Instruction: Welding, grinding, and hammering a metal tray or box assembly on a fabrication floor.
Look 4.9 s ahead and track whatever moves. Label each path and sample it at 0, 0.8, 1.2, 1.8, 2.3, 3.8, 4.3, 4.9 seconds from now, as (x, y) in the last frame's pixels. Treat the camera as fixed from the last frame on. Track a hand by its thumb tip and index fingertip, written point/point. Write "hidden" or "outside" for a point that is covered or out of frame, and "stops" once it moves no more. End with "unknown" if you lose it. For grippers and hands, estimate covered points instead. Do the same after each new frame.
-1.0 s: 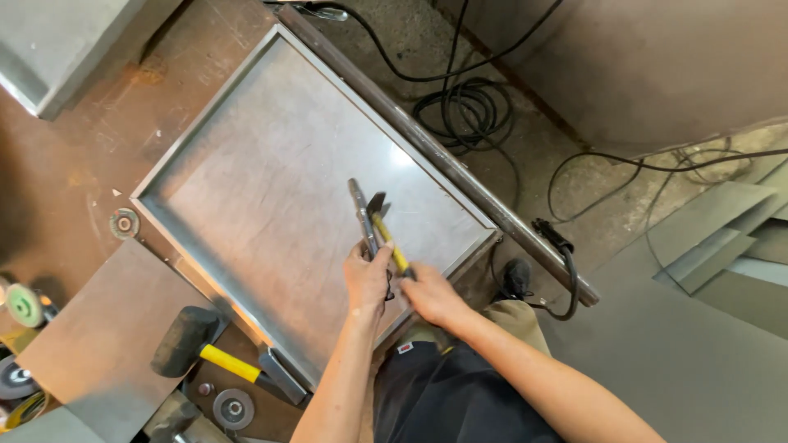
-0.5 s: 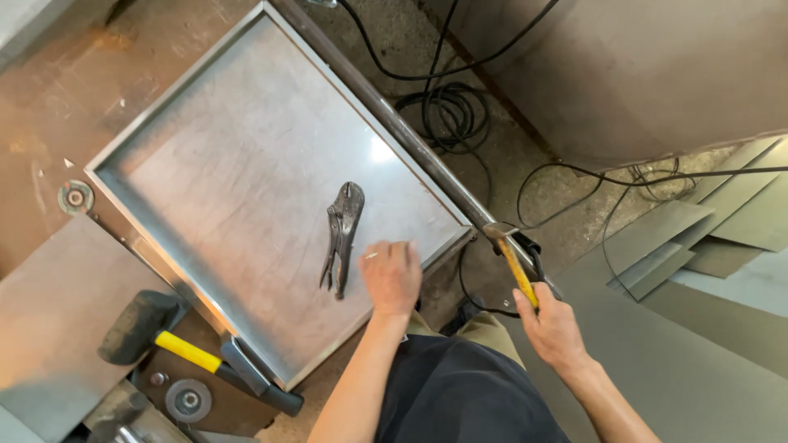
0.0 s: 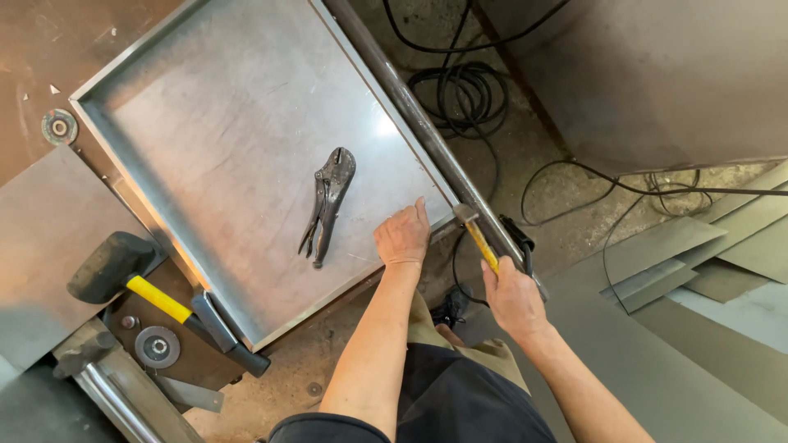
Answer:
yellow-handled metal hammer: (490, 258) (483, 259) (500, 268) (500, 273) (511, 264) (451, 289) (497, 273) (409, 197)
shallow steel tray: (261, 154) (266, 151) (280, 145) (304, 135) (313, 132) (328, 123) stops
left hand: (422, 201)/(414, 223) (424, 197)/(416, 221) (431, 204)/(422, 197) (446, 220)/(454, 197) (446, 222)/(457, 197) (437, 227)/(451, 207) (435, 225)/(449, 205) (452, 213)/(463, 194)
right hand: (484, 266)/(500, 275) (479, 271)/(494, 281) (490, 273)/(498, 289) (490, 272)/(492, 295) (500, 262)/(509, 285) (458, 275)/(443, 286) (479, 256)/(479, 278) (513, 218)/(531, 225)

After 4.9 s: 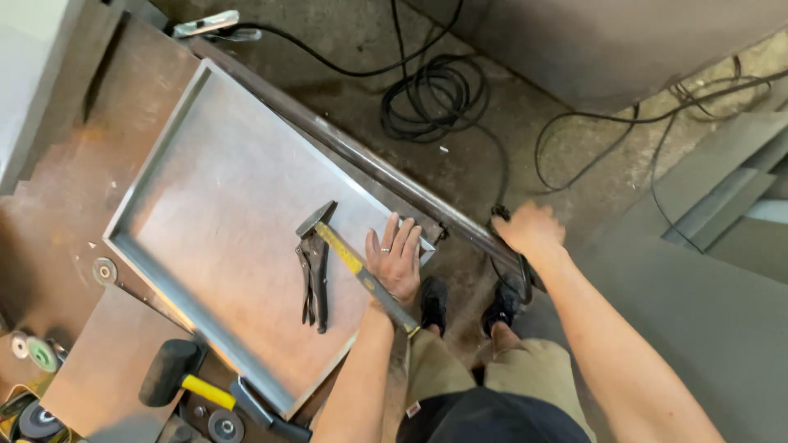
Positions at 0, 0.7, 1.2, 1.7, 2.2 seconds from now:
black welding electrode holder with rod: (507, 225) (578, 354) (554, 391) (552, 386) (544, 359)
left hand: (414, 252)/(415, 230) (418, 236)/(417, 219) stops
right hand: (494, 219)/(519, 217) (574, 373)/(580, 362) (558, 402)/(570, 402) (551, 410)/(561, 394) (544, 384)/(552, 366)

